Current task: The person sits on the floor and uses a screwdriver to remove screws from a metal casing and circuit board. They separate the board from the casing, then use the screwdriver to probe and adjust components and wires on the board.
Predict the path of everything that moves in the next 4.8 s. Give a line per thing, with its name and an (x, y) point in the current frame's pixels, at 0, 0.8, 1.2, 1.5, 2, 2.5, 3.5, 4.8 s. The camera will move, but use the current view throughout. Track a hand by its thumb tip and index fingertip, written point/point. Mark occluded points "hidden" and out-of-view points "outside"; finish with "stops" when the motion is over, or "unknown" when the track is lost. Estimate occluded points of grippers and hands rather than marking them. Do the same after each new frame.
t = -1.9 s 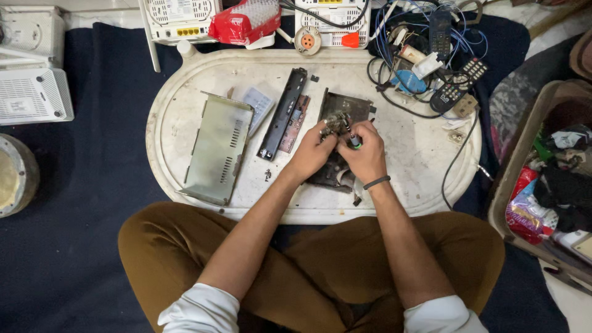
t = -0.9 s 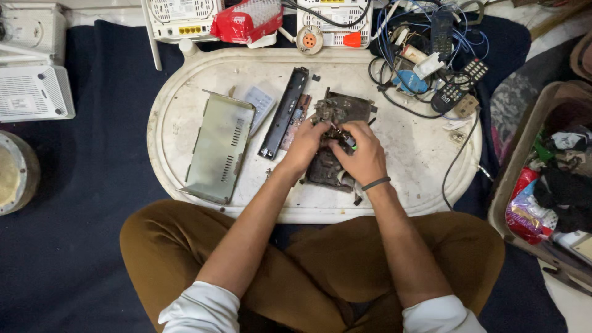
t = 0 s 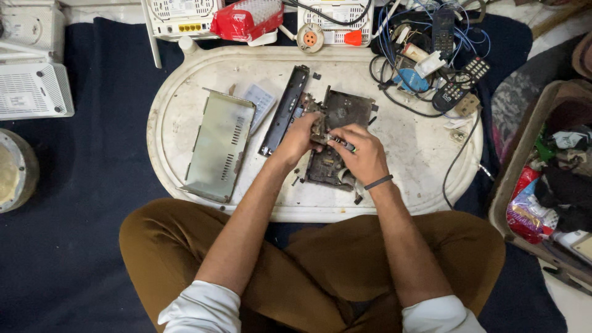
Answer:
green-handled screwdriver: (343, 143) (337, 137) (341, 141) (341, 142) (341, 142) (338, 138) (357, 135) (347, 138)
left hand: (314, 116)/(328, 122) (294, 108)/(308, 110) (303, 107)/(312, 109) (305, 114)/(316, 111) (307, 115)/(316, 114) (308, 115)/(319, 115) (316, 109)/(323, 100) (330, 131)/(341, 120)
right hand: (330, 143)/(333, 131) (333, 138)/(331, 124) (333, 138)/(334, 127) (334, 139)/(334, 131) (334, 138)/(334, 129) (335, 137)/(336, 127) (339, 128)/(348, 125) (337, 137)/(344, 135)

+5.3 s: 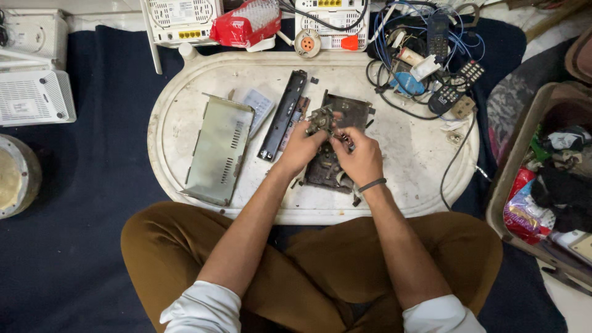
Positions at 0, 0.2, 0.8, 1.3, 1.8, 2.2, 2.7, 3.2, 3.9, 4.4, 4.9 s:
small green circuit board: (321, 119) (325, 122) (326, 124) (325, 124) (322, 122) (318, 119) (313, 120) (305, 117) (307, 120) (311, 120) (316, 123)
green-handled screwdriver: (346, 142) (344, 140) (340, 144) (340, 144) (338, 143) (339, 143) (346, 144) (357, 138) (366, 135) (360, 138) (354, 140)
left hand: (326, 134)/(339, 118) (329, 137)/(342, 118) (328, 136)/(337, 126) (329, 135)/(336, 127) (327, 134)/(335, 125) (322, 129)/(332, 120) (312, 126)/(320, 113) (311, 118)/(320, 104) (311, 120)/(321, 108) (318, 116)/(326, 103) (321, 122)/(330, 109)
right hand: (333, 140)/(339, 133) (335, 140)/(339, 132) (333, 146)/(338, 137) (333, 145)/(338, 139) (331, 143)/(335, 130) (329, 142)/(336, 138) (335, 143)/(344, 142) (343, 132)/(347, 134) (351, 129)/(350, 127) (342, 132)/(344, 128) (335, 137)/(336, 133)

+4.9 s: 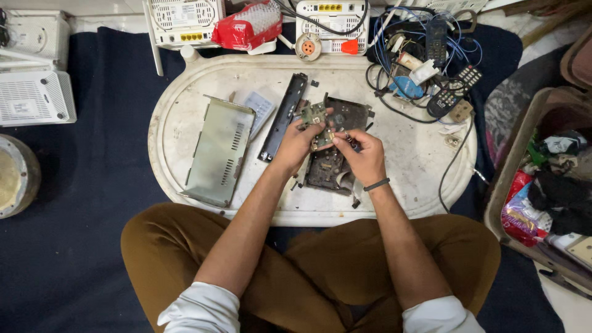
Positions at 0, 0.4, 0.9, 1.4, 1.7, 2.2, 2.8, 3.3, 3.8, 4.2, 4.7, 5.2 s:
small green circuit board: (317, 126) (319, 125) (320, 126) (320, 126) (321, 127) (322, 129) (320, 129) (316, 129) (293, 134) (294, 149) (297, 147) (303, 143)
green-handled screwdriver: (354, 143) (357, 143) (357, 146) (354, 149) (356, 148) (356, 148) (356, 149) (366, 138) (370, 135) (361, 140) (360, 145) (370, 143)
left hand: (322, 125)/(330, 112) (322, 125)/(330, 115) (325, 126)/(333, 120) (323, 125)/(330, 121) (326, 127)/(331, 122) (327, 129)/(332, 124) (326, 128)/(331, 123) (315, 114)/(326, 116) (298, 131)/(292, 117) (293, 144)/(287, 136) (288, 133)/(285, 121) (300, 134)/(295, 119)
right hand: (335, 140)/(337, 136) (338, 139)/(338, 137) (340, 139)/(340, 140) (344, 139)/(339, 138) (341, 141)/(340, 145) (341, 141)/(339, 145) (340, 141)/(338, 146) (352, 131)/(345, 138) (355, 133)/(359, 125) (348, 140)/(359, 132) (347, 151)/(361, 139) (369, 150)/(373, 133)

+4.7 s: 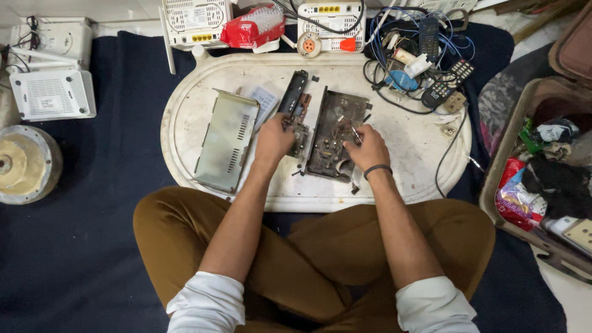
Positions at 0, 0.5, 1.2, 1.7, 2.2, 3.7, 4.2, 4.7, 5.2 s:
green-handled screwdriver: (358, 138) (367, 136) (371, 135) (357, 148) (358, 146) (364, 140) (337, 145) stops
left hand: (290, 127)/(287, 117) (301, 127)/(296, 114) (320, 138)/(318, 117) (319, 142)/(322, 125) (318, 141)/(322, 121) (317, 136)/(320, 115) (319, 136)/(311, 112) (318, 136)/(312, 112) (318, 137)/(315, 119)
right hand: (346, 144)/(359, 132) (367, 143)/(370, 127) (360, 138)/(365, 137) (342, 151)/(346, 159) (347, 151)/(348, 155) (349, 140)/(352, 143) (331, 147)/(330, 129) (336, 146)/(330, 131) (332, 142)/(330, 132)

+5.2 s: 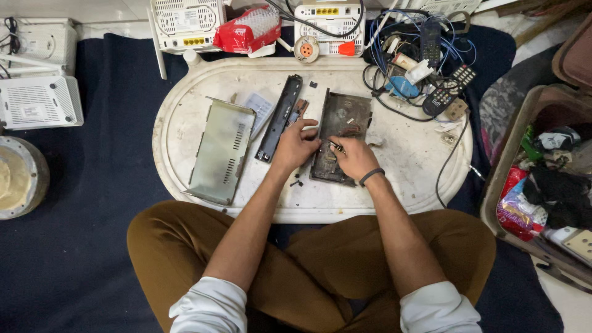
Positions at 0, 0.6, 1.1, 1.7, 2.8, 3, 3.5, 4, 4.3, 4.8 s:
green-handled screwdriver: (339, 148) (344, 147) (342, 147) (334, 150) (336, 150) (353, 142) (361, 156) stops
right hand: (332, 149)/(330, 138) (333, 148)/(331, 139) (333, 148)/(332, 138) (319, 175)/(335, 138) (318, 170)/(335, 130) (340, 144)/(353, 135) (345, 155)/(344, 156) (344, 152)/(345, 156) (345, 153)/(346, 152) (344, 154)/(346, 149)

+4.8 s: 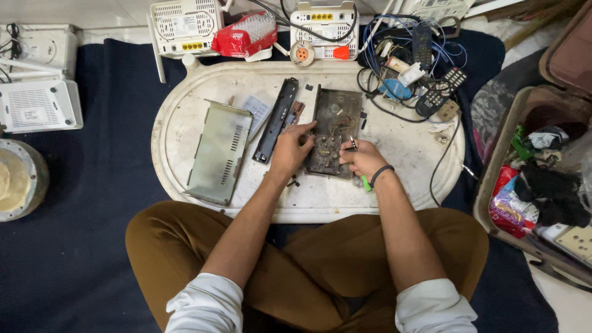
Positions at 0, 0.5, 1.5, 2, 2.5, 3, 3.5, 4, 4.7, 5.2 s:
green-handled screwdriver: (358, 157) (355, 158) (355, 156) (353, 155) (352, 154) (352, 153) stops
left hand: (313, 138)/(313, 122) (312, 138)/(313, 122) (310, 135)/(311, 119) (312, 139)/(314, 130) (314, 143)/(313, 134) (313, 146)/(314, 130) (312, 144)/(316, 131) (314, 165)/(312, 123) (312, 157)/(309, 144) (310, 160)/(312, 153)
right hand: (341, 155)/(342, 149) (341, 155)/(343, 150) (337, 154)/(338, 148) (338, 152)/(338, 148) (338, 151)/(337, 147) (336, 149)/(337, 144) (337, 147)/(338, 142) (338, 145)/(340, 138) (338, 145)/(340, 137) (338, 145)/(339, 154)

